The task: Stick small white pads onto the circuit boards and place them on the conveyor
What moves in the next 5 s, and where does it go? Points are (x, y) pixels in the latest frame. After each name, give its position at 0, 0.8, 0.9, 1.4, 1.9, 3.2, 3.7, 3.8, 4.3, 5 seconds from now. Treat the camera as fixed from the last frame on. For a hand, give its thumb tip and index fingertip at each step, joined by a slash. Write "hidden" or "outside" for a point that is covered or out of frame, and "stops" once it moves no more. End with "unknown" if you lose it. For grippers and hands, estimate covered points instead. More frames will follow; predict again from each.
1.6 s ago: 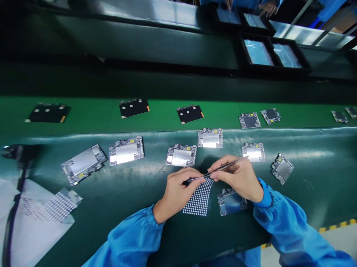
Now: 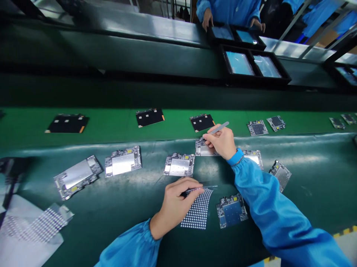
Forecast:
metal tweezers: (216, 130) (215, 163) (223, 150) (224, 148) (226, 144) (221, 154) (230, 144) (231, 144) (231, 146) (210, 173)
circuit board with metal shield: (205, 148) (211, 145) (226, 136) (278, 123) stops
circuit board with metal shield: (202, 122) (202, 122) (202, 122) (212, 118) (205, 150) stops
right hand: (203, 135)/(208, 133) (220, 158)/(213, 156) (231, 149)/(223, 146) (217, 124)/(212, 119) (220, 142)/(213, 156) (210, 158)/(213, 156) (220, 145)/(224, 145) (220, 146)/(225, 146) (219, 149)/(222, 149) (219, 165)/(207, 158)

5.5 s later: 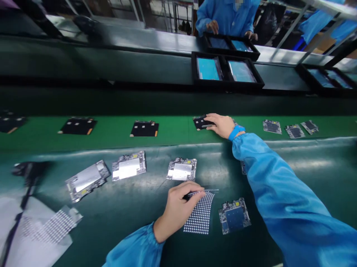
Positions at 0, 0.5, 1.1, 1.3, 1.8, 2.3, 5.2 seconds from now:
metal tweezers: (222, 162) (233, 146) (223, 183) (223, 183) (233, 159) (231, 154) hidden
sheet of small white pads: (200, 214) (200, 212) (199, 212) (199, 213) (199, 211) (200, 211) (218, 196)
circuit board with metal shield: (228, 138) (249, 125) stops
circuit board with metal shield: (203, 122) (209, 152) stops
left hand: (204, 191)/(205, 193) (204, 190)/(205, 192) (205, 190)/(205, 193) (204, 190)/(204, 193) (203, 190)/(204, 192) (202, 189)/(204, 191) (219, 179)/(216, 182)
right hand: (209, 126)/(204, 120) (221, 146)/(216, 152) (209, 192)/(206, 189) (207, 192)/(205, 190) (221, 165)/(222, 166) (221, 156)/(223, 155) (229, 160)/(227, 161)

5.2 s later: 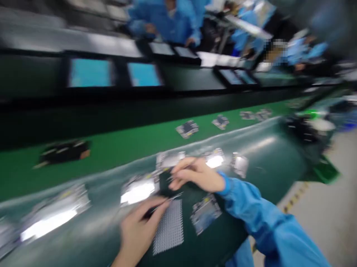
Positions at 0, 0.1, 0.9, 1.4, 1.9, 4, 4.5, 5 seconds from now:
metal tweezers: hidden (190, 174) (181, 191) (184, 180) (194, 157) hidden hidden hidden
circuit board with metal shield: (64, 153) (64, 153) (64, 153) (64, 153) (64, 153) hidden hidden (175, 161)
right hand: (169, 178)/(170, 178) (174, 186)/(173, 183) (165, 207)/(165, 206) (175, 183)/(176, 187) (184, 162)/(188, 160) unknown

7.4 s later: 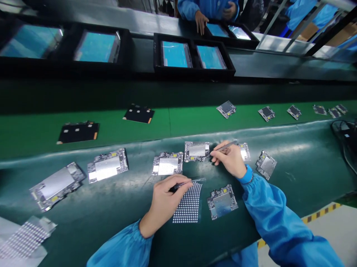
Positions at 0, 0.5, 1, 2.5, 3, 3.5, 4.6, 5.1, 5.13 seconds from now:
metal tweezers: (223, 148) (222, 153) (226, 151) (197, 119) (206, 170) (206, 177) (207, 171) stops
sheet of small white pads: (188, 203) (188, 203) (187, 204) (186, 205) (187, 205) (196, 202) (193, 204) stops
circuit board with metal shield: (139, 114) (139, 114) (139, 114) (183, 127) (200, 156) stops
right hand: (211, 152)/(215, 151) (212, 155)/(214, 155) (223, 150)/(217, 152) (192, 123)/(189, 122) (197, 177)/(196, 168) (199, 180)/(197, 180) (196, 178)/(195, 179) (195, 176)/(196, 187) (196, 176)/(196, 186)

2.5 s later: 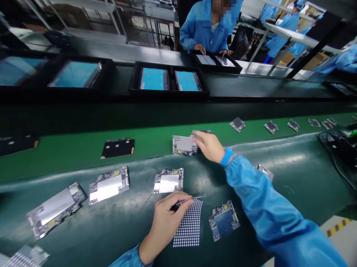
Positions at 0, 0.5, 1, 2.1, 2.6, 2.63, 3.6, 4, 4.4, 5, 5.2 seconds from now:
metal tweezers: (197, 136) (207, 186) (208, 193) (208, 186) (208, 186) (208, 186) (226, 167) (225, 172) (230, 173) (216, 177) (214, 190)
sheet of small white pads: (189, 224) (189, 224) (199, 221) (196, 223) (196, 224) (195, 223) (196, 220) (197, 220) (197, 220) (198, 217) (200, 216)
circuit board with metal shield: (184, 145) (201, 171) stops
right hand: (192, 140)/(190, 139) (199, 194)/(197, 184) (200, 196)/(199, 197) (198, 194)/(197, 196) (197, 193)/(198, 204) (197, 192)/(198, 203) (216, 172)/(220, 170) (216, 176)/(218, 174) (220, 178)/(219, 177) (209, 178)/(205, 174) (205, 199)/(203, 191)

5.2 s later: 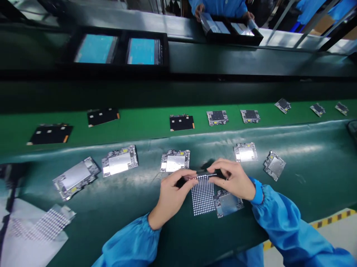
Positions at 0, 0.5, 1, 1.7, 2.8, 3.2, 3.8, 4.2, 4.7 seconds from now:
metal tweezers: (219, 173) (213, 177) (215, 181) (230, 168) (228, 165) (236, 124) (203, 144) (200, 148) (194, 149)
sheet of small white pads: (204, 195) (196, 198) (194, 200) (194, 198) (194, 198) (194, 199) (192, 202) (192, 203) (192, 211)
left hand: (196, 179)/(196, 175) (197, 180)/(197, 177) (199, 182)/(200, 181) (197, 181)/(198, 182) (196, 180)/(197, 182) (196, 180)/(197, 182) (198, 183)/(199, 185) (199, 183)/(200, 186) (204, 193)/(205, 196)
right hand: (209, 180)/(208, 173) (207, 185)/(206, 179) (205, 182)/(205, 183) (221, 175)/(221, 171) (221, 167)/(222, 165) (226, 127)/(227, 125) (193, 147)/(196, 147) (191, 149)/(194, 148) (185, 152)/(188, 151)

